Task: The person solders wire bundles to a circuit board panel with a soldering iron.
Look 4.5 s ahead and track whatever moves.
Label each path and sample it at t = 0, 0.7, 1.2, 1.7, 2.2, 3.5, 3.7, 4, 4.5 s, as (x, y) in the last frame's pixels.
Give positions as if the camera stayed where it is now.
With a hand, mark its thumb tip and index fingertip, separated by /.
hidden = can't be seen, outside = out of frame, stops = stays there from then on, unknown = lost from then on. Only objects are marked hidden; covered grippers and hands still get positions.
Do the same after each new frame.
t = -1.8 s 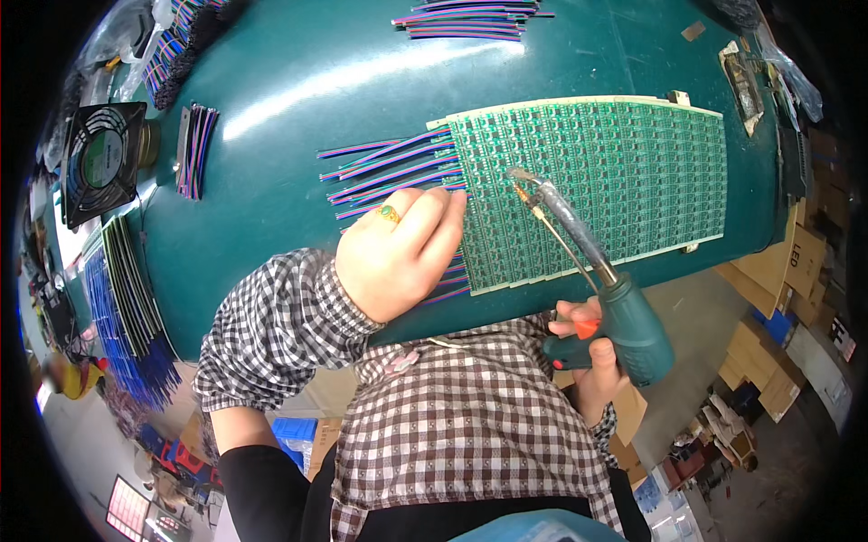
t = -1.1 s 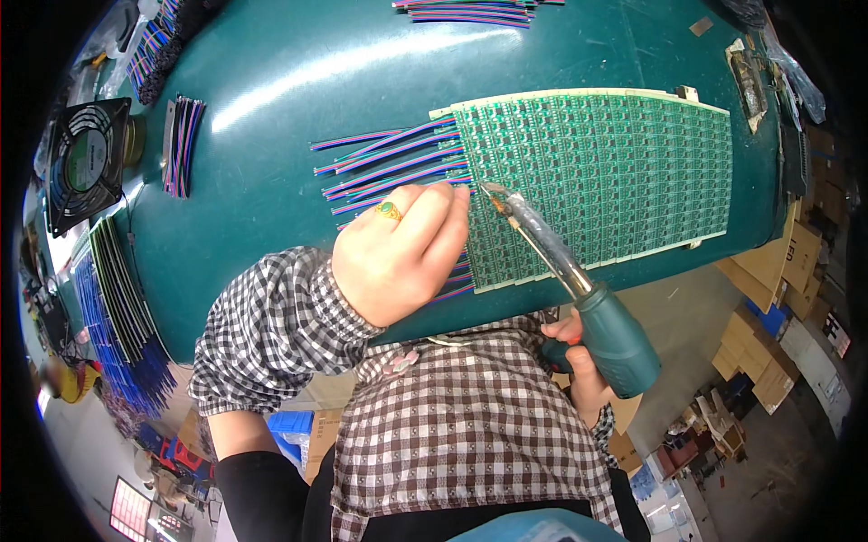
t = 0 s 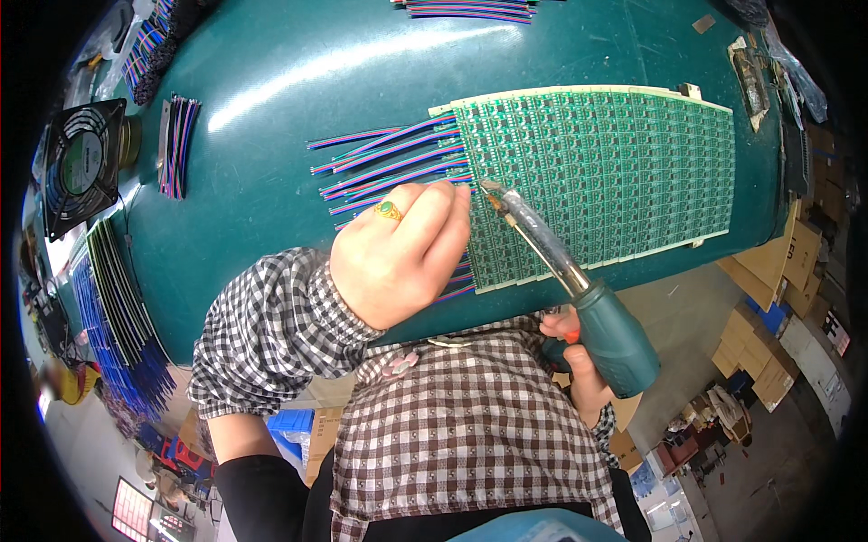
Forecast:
multicolored ribbon wire: hidden hidden hidden hidden hidden hidden (464, 182) (463, 182) (446, 190)

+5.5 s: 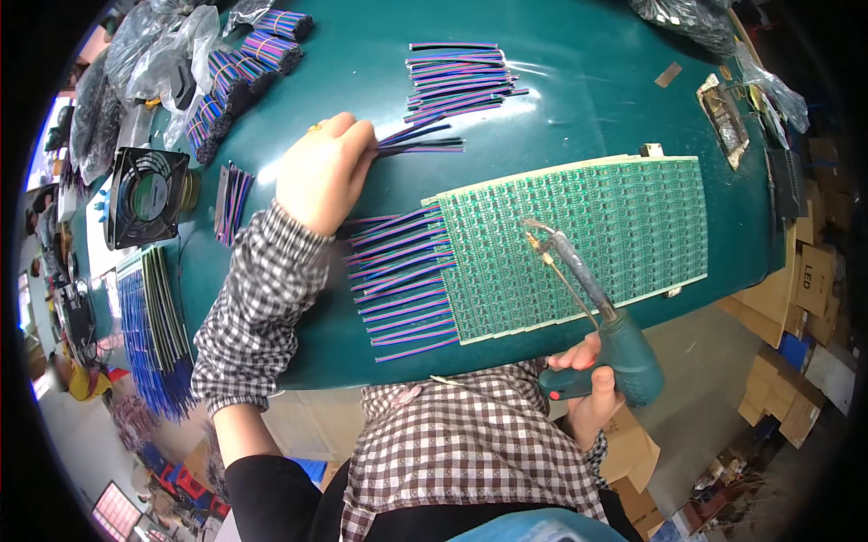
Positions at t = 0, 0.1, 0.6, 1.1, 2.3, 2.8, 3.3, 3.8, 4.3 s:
teal soldering gun: (618, 329) (616, 328) (615, 337) (621, 339) (578, 362) (569, 359) stops
multicolored ribbon wire: (411, 127) (393, 136) stops
multicolored ribbon wire: (420, 149) (407, 161) stops
multicolored ribbon wire: (414, 134) (402, 164) (434, 175) (430, 164) (456, 267) (457, 267) (457, 268) hidden hidden
left hand: (371, 153)/(367, 147) (351, 162)/(348, 159) (417, 184)/(410, 171) (415, 182)/(410, 172) (434, 307)/(453, 270) (431, 306)/(454, 272) (432, 306)/(454, 273) (430, 304)/(453, 273) (438, 304)/(450, 274)
right hand: (604, 373)/(588, 335) (602, 370)/(587, 333) (596, 381)/(588, 338) (604, 383)/(594, 339) (547, 404)/(555, 362) (536, 402)/(550, 361) (536, 399)/(548, 365) (540, 397)/(548, 363) (535, 404)/(547, 365)

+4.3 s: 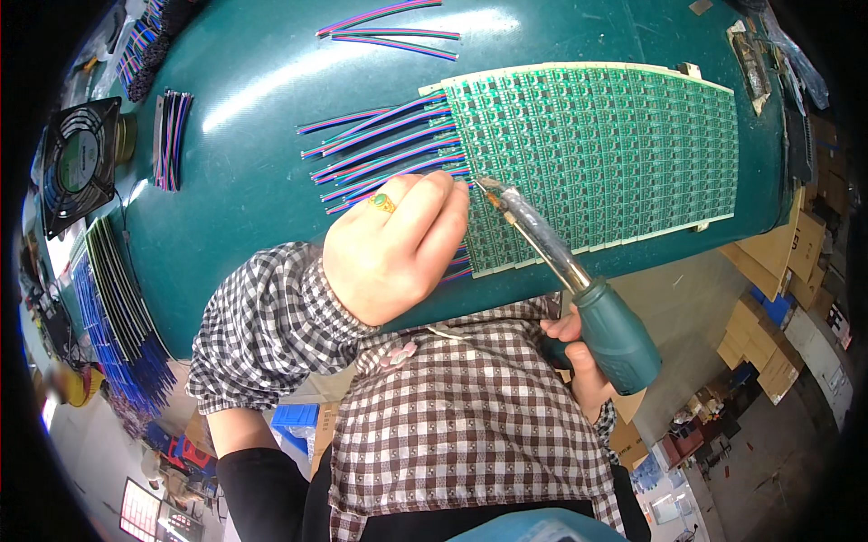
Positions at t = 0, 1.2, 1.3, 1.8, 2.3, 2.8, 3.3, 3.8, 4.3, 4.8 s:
teal soldering gun: (598, 299) (598, 301) (597, 301) (601, 302) (601, 303) (598, 302) (594, 303) (610, 300) (643, 266) (661, 262)
multicolored ribbon wire: (397, 45) (397, 45) (397, 45) (397, 45) (397, 45) (397, 45) (397, 45) (397, 45) (414, 52) (439, 112)
multicolored ribbon wire: hidden hidden hidden hidden hidden (463, 180) (442, 189) (421, 199) (400, 209) (400, 209)
right hand: (560, 351)/(569, 302) (564, 350)/(571, 301) (560, 352)/(568, 301) (562, 352)/(571, 303) (559, 355)/(574, 303) (549, 359)/(579, 308) (560, 352)/(570, 305) (578, 351)/(579, 298) (633, 321)/(613, 269) (649, 316)/(625, 260)

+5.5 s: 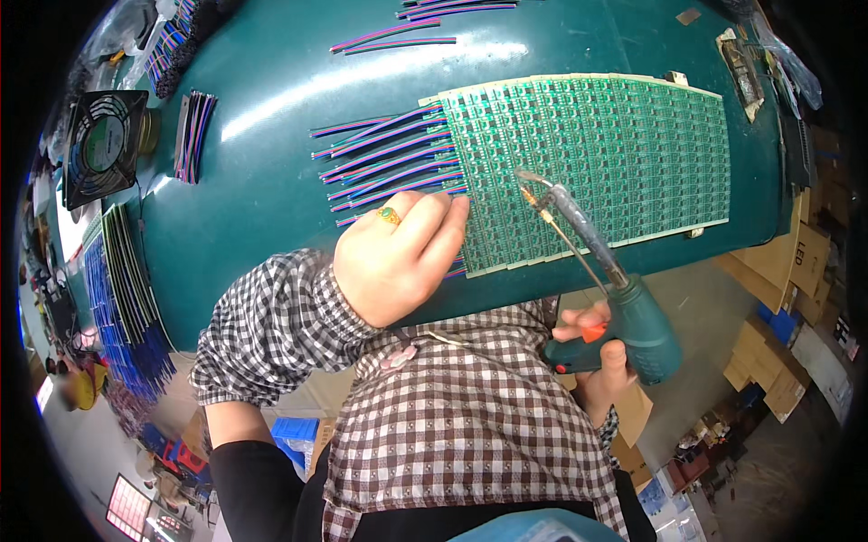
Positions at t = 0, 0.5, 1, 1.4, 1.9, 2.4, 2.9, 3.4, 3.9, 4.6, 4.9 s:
teal soldering gun: (631, 297) (600, 313) (591, 309) (586, 309) (596, 309) (588, 308) (589, 307) (607, 312) (829, 274) (737, 295) (640, 312)
right hand: (613, 347)/(599, 294) (569, 361)/(565, 321) (542, 359)/(576, 312) (535, 359)/(568, 311) (561, 355)/(570, 306) (551, 358)/(563, 309) (549, 357)/(563, 309) (573, 361)/(579, 310) (810, 254)/(806, 238) (733, 324)/(710, 283) (627, 359)/(608, 308)

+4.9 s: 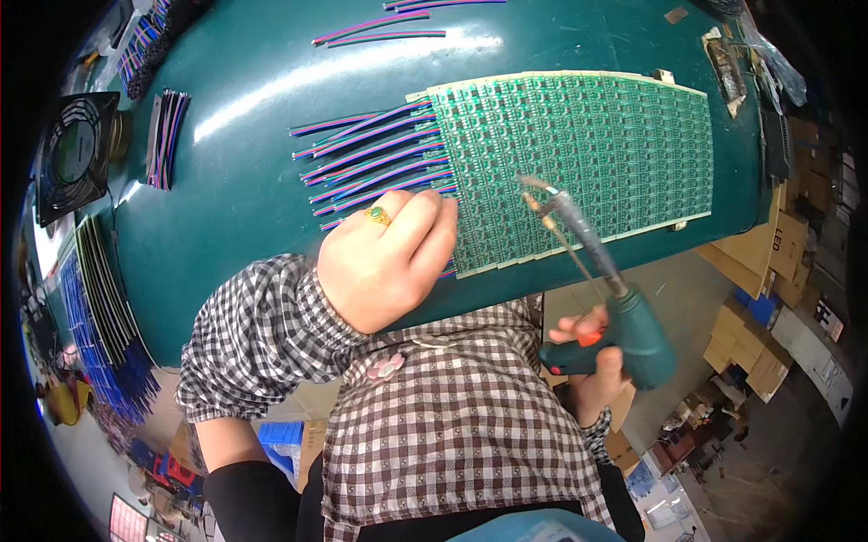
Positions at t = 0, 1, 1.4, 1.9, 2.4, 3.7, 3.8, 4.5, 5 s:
teal soldering gun: (628, 306) (576, 314) stops
right hand: (617, 353)/(595, 302) (525, 365)/(553, 321) (532, 366)/(559, 320) (541, 363)/(563, 313) (529, 365)/(561, 315) (521, 366)/(553, 320) (520, 365)/(553, 320) (531, 366)/(560, 317) (528, 367)/(560, 320)

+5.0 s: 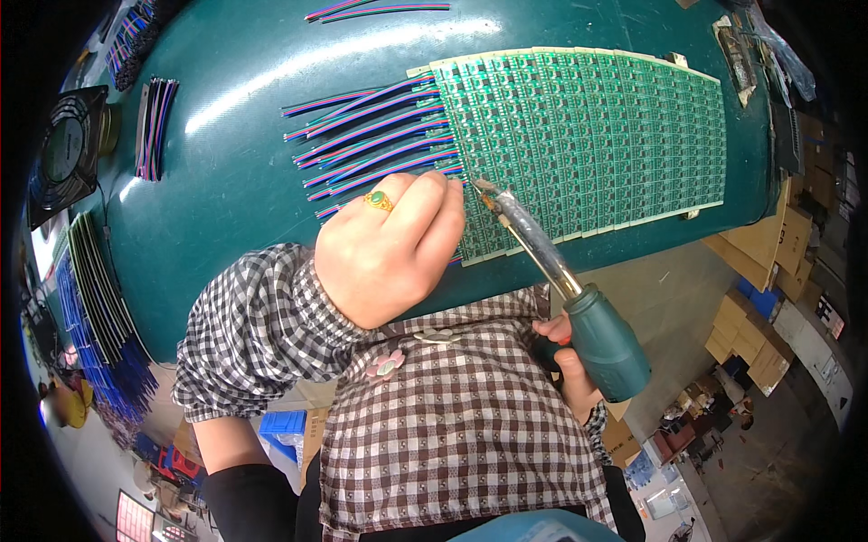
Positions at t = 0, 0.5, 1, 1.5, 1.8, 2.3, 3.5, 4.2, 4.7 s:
teal soldering gun: (587, 305) (583, 303) (591, 305) (587, 304) (584, 304) (591, 306) (655, 276) (639, 286) (617, 308)
multicolored ribbon wire: (387, 9) (387, 9) (387, 9) (387, 9) (387, 9) (387, 9) (419, 19) (455, 191) hidden
right hand: (536, 358)/(568, 309) (532, 357)/(565, 306) (540, 356)/(574, 306) (538, 359)/(569, 309) (535, 357)/(567, 309) (555, 353)/(562, 314) (641, 324)/(615, 282) (622, 340)/(602, 285) (597, 356)/(581, 304)

